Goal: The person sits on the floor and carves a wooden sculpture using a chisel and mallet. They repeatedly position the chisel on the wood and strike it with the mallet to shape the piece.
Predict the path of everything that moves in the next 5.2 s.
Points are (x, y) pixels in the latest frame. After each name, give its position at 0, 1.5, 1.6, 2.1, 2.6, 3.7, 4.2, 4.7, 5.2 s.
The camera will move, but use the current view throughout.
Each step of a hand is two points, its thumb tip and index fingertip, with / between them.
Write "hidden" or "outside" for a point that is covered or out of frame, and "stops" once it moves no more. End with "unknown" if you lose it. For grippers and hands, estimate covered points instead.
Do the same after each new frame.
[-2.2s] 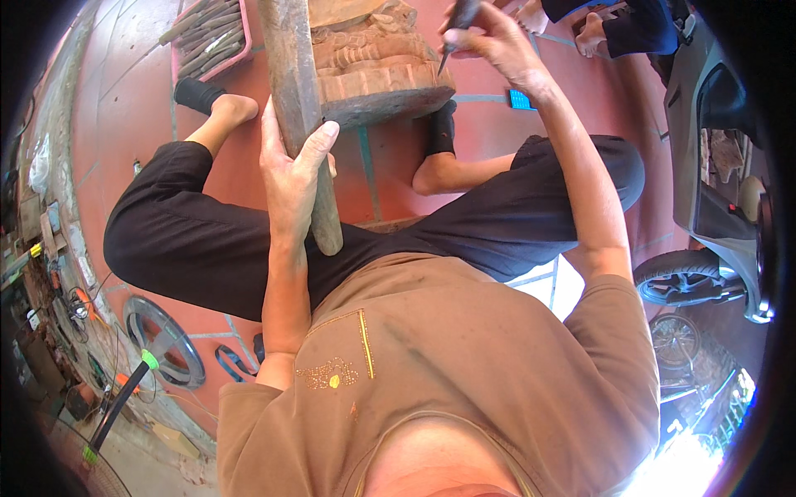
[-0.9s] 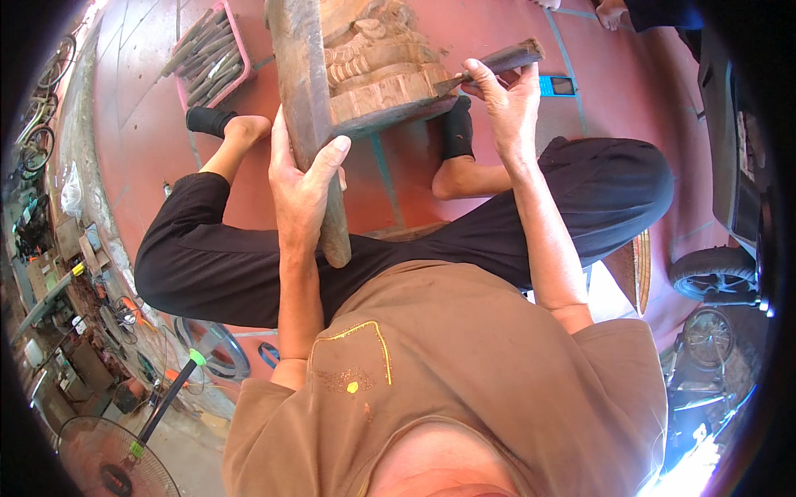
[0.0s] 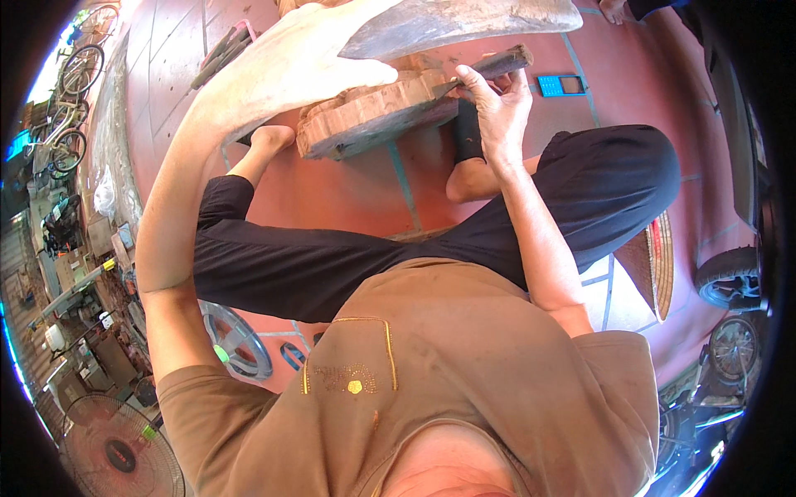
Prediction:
long wooden mallet stick: (398, 27) (503, 11) (511, 16) (509, 31) (498, 17) (273, 63) (266, 93) outside outside
wood-handled chisel: (488, 70) (484, 68) (493, 70) (489, 69) (477, 69) (488, 67) (480, 60) stops
left hand: (398, 74)/outside (479, 41)/outside (476, 43)/outside (458, 57)/outside (450, 56)/outside (297, 81)/(290, 25) (289, 96)/(276, 43) (427, 31)/outside (431, 38)/outside

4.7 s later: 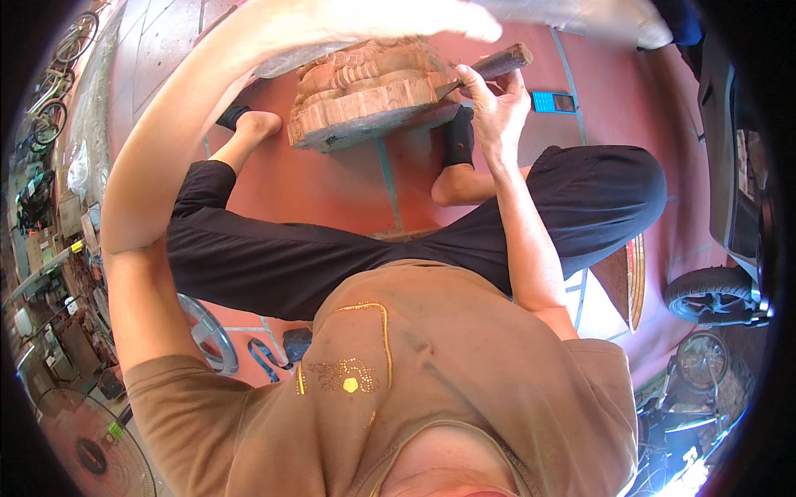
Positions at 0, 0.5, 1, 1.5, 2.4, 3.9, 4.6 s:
long wooden mallet stick: (522, 9) (535, 18) (475, 37) (268, 37) (295, 125) (299, 125) hidden
wood-handled chisel: (488, 68) (492, 70) (486, 74) (498, 77) (497, 78) (405, 67) (353, 126)
left hand: (470, 35)/outside (466, 42)/(522, 5) (447, 55)/(493, 6) (291, 52)/outside (310, 150)/(300, 128) (315, 150)/(302, 129) unknown
right hand: (463, 67)/(479, 66) (466, 67)/(480, 69) (467, 67)/(479, 65) (480, 68)/(489, 68) (476, 74)/(491, 65) (406, 93)/(398, 56) (384, 130)/(362, 104)

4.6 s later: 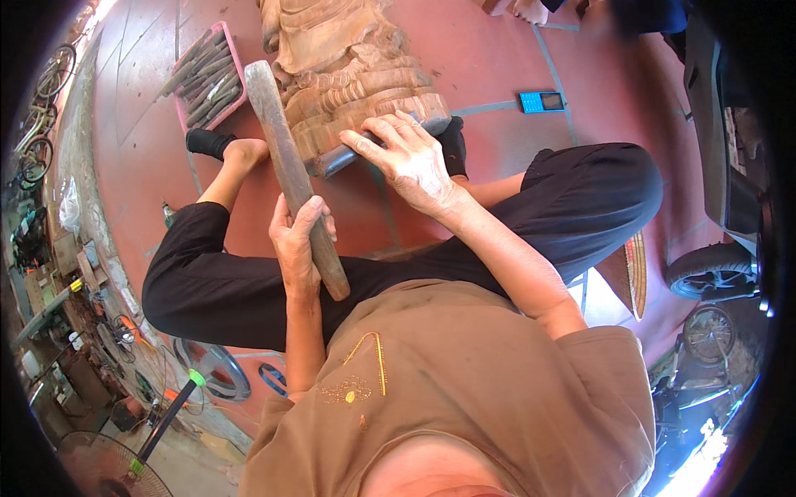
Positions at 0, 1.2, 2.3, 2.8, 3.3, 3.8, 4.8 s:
long wooden mallet stick: hidden (299, 177) (283, 179) (298, 173) (280, 175) (290, 178) (263, 187)
wood-handled chisel: (341, 158) (343, 153) (344, 142) (345, 135) (347, 132) (344, 128) (343, 145)
right hand: (373, 157)/(347, 134) (360, 151)/(342, 129) (366, 142)/(349, 120) (379, 140)/(352, 115) (368, 140)/(349, 116) (367, 135)/(347, 112) (370, 144)/(347, 122)

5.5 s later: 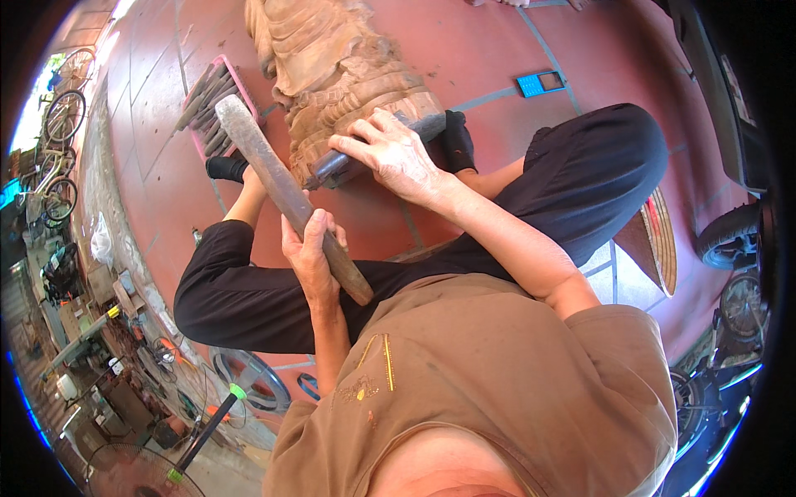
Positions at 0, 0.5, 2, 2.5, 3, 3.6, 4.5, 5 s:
long wooden mallet stick: (289, 196) (298, 193) (316, 181) (314, 183) (301, 185) (316, 182) stops
wood-handled chisel: (338, 159) (342, 145) (345, 130) (344, 129) (454, 57) (460, 71) stops
left hand: (321, 211)/(306, 191) (332, 211)/(315, 189) (346, 209)/(332, 202) (349, 210)/(336, 202) (333, 204)/(318, 183) (348, 202)/(332, 182) (349, 203)/(340, 200) unknown
right hand: (364, 159)/(333, 141) (371, 146)/(337, 127) (374, 134)/(342, 111) (374, 132)/(344, 111) (430, 67)/(439, 47) (437, 80)/(448, 61) (425, 86)/(437, 65) (430, 82)/(443, 61)

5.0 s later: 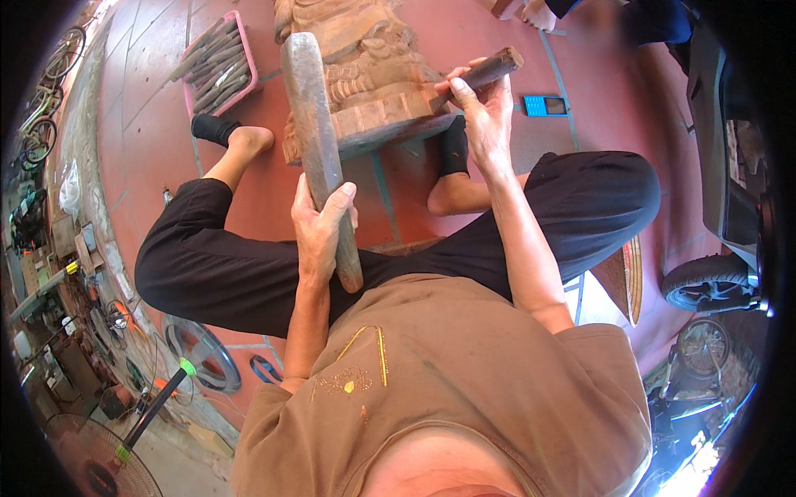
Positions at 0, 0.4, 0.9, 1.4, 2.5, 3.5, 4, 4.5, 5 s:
long wooden mallet stick: (318, 156) (318, 156) (319, 151) (300, 155) (299, 152) (312, 156) (305, 157) (309, 159) (313, 158)
wood-handled chisel: (479, 76) (469, 70) (441, 64) (348, 117) (349, 115) (362, 105) (494, 81) (487, 89) (482, 88)
right hand: (451, 79)/(468, 63) (439, 79)/(453, 62) (413, 83)/(428, 65) (378, 124)/(355, 96) (371, 125)/(358, 96) (380, 117)/(368, 89) (474, 75)/(490, 66) (465, 87)/(483, 74) (455, 89)/(477, 74)

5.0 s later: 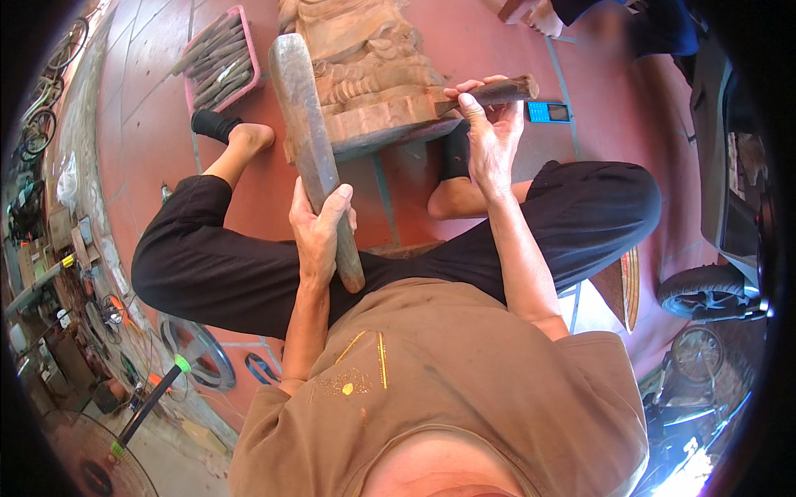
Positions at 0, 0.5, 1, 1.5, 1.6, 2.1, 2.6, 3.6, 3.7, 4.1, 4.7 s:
wood-handled chisel: (489, 94) (485, 85) (484, 87) (490, 90) (489, 94) (510, 93) (489, 83) (488, 98) (488, 100) (501, 87) (489, 85)
right hand: (462, 94)/(485, 79) (457, 85)/(479, 72) (469, 83)/(486, 75) (469, 88)/(486, 77) (472, 88)/(489, 80) (491, 85)/(509, 77) (465, 88)/(479, 65) (474, 90)/(487, 82) (473, 91)/(486, 83) (482, 83)/(497, 71) (465, 86)/(481, 73)

